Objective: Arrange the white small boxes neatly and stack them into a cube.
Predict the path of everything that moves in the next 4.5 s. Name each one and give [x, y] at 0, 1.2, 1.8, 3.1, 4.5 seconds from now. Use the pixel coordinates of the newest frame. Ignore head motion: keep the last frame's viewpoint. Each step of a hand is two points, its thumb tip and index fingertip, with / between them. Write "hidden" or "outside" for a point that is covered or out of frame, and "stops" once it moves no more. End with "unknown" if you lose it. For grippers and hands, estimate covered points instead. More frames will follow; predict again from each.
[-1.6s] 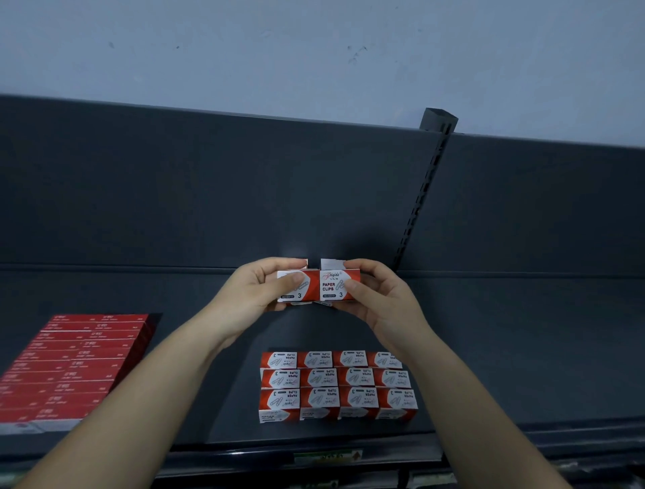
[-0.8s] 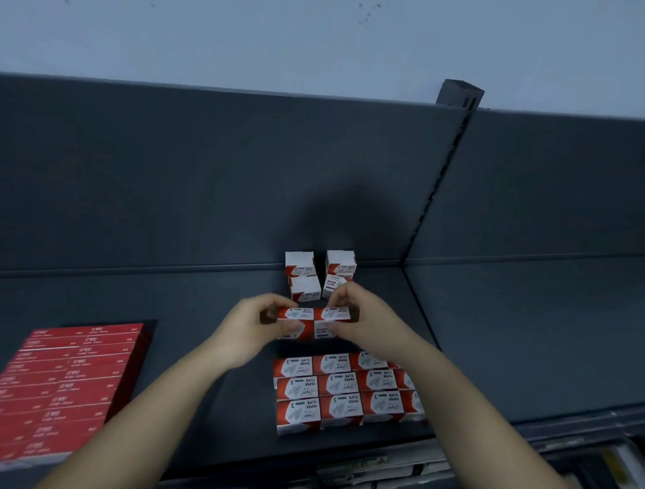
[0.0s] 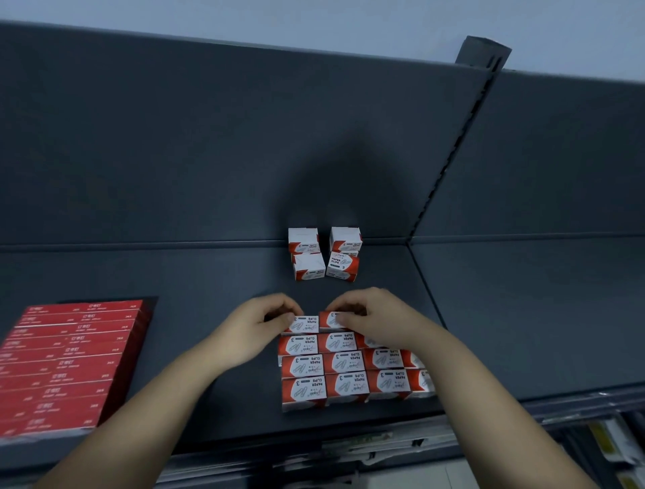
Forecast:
small red and white paper clip box: [309, 266] [304, 268] [330, 271] [369, 293] [383, 282]
small red and white paper clip box: [343, 266] [353, 269] [373, 268] [407, 287] [420, 276]
left hand: [292, 315]/[302, 319] [293, 273]/[294, 264] [307, 236]/[320, 254] [341, 272]/[363, 265] [371, 272]/[370, 253]
right hand: [335, 314]/[324, 308] [361, 284]/[360, 269] [376, 285]/[374, 252] [405, 306]/[406, 267] [425, 278]/[428, 258]

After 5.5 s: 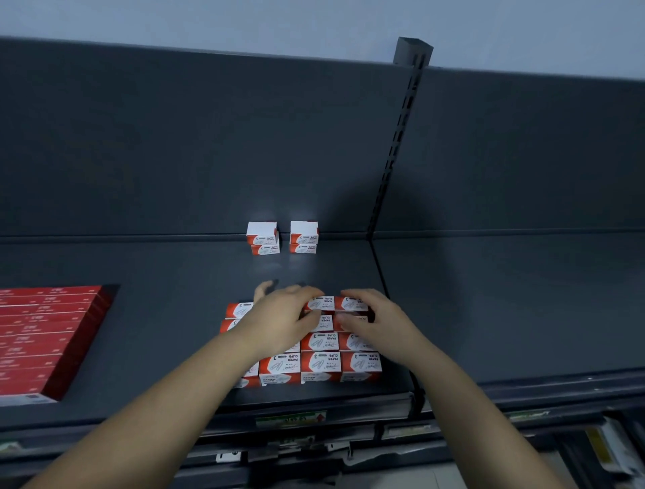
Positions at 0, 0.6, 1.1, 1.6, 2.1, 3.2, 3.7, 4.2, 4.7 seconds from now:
small red and white paper clip box: [262, 232] [262, 232] [262, 232] [264, 233] [263, 239] [268, 246] [251, 259] [242, 281] [250, 290]
small red and white paper clip box: [304, 231] [304, 231] [304, 231] [302, 232] [301, 239] [306, 248] [290, 258] [275, 281] [282, 288]
left hand: [316, 303]/[324, 292] [309, 295]/[316, 275] [257, 262]/[259, 228] [244, 260]/[253, 243] [238, 258]/[248, 242] [256, 238]/[264, 238] [239, 252]/[243, 244] [235, 280]/[239, 270] [240, 280]/[252, 285]
right hand: [339, 313]/[340, 290] [336, 306]/[336, 276] [306, 268]/[310, 237] [309, 266]/[305, 225] [316, 255]/[307, 230] [315, 227]/[305, 236] [297, 237]/[288, 243] [278, 272]/[276, 265] [281, 283]/[275, 279]

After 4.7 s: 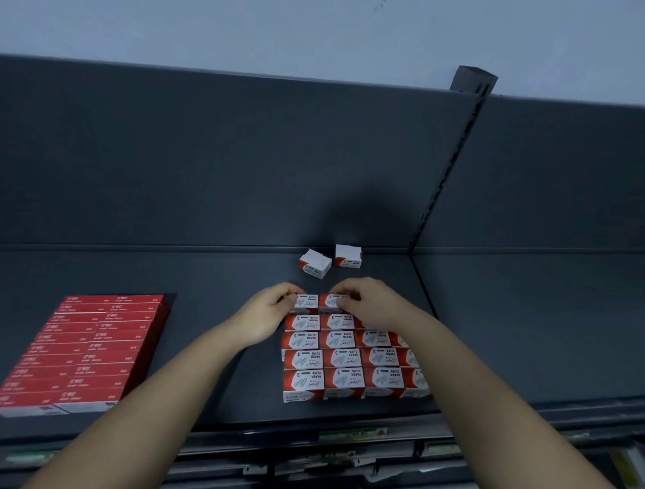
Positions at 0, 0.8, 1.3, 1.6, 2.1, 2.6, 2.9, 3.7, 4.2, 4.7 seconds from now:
small red and white paper clip box: [315, 263] [315, 263] [313, 271] [317, 263] [333, 252] [355, 258] [369, 256] [381, 270] [386, 275] [383, 279]
small red and white paper clip box: [348, 256] [348, 256] [352, 263] [346, 257] [369, 252] [395, 260] [411, 262] [435, 267] [429, 273] [422, 280]
left hand: [297, 293]/[307, 298] [296, 279]/[308, 247] [306, 283]/[312, 262] [316, 264]/[315, 255] [323, 228]/[331, 247] [346, 232]/[350, 252] [358, 234]/[349, 241] [381, 259]/[373, 244] [387, 263]/[383, 252] [392, 284]/[393, 268]
right hand: [335, 297]/[327, 293] [366, 271]/[354, 248] [353, 283]/[350, 257] [349, 264]/[352, 256] [380, 235]/[365, 250] [388, 249]/[380, 247] [403, 251]/[393, 248] [428, 253]/[420, 245] [417, 255]/[411, 252] [411, 276]/[407, 264]

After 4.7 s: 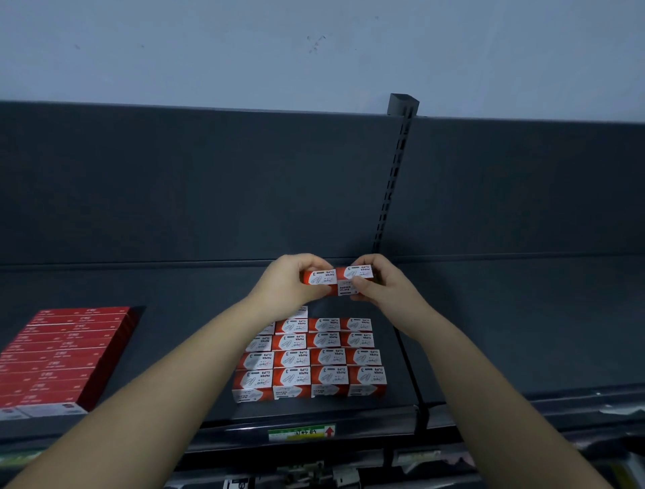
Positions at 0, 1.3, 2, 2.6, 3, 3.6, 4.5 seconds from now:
small red and white paper clip box: [321, 280] [327, 312] [321, 310] stops
small red and white paper clip box: [355, 279] [350, 312] stops
left hand: [334, 286]/[336, 271] [328, 306]/[331, 304] [218, 301]/[236, 296] [241, 309]/[256, 297] [281, 376]/[277, 309] [286, 397]/[281, 322] [233, 311]/[248, 299]
right hand: [351, 279]/[350, 268] [337, 314]/[335, 305] [381, 306]/[369, 306] [361, 312]/[360, 305] [335, 360]/[347, 301] [332, 388]/[325, 328] [368, 308]/[346, 317]

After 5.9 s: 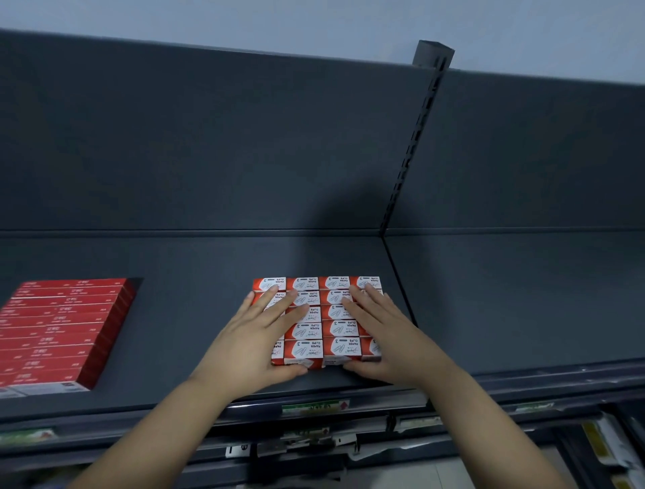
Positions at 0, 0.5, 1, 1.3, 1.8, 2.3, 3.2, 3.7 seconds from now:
left hand: [312, 367]/[308, 302] [317, 371]/[306, 286] [322, 374]/[315, 276] [324, 365]/[317, 277] [232, 261]/[246, 255] [230, 273]/[257, 268] [306, 309]/[287, 267] [301, 311]/[285, 270]
right hand: [342, 364]/[343, 294] [341, 366]/[345, 284] [322, 366]/[323, 277] [321, 362]/[322, 278] [393, 260]/[385, 257] [390, 278]/[372, 279] [331, 304]/[343, 264] [328, 313]/[340, 274]

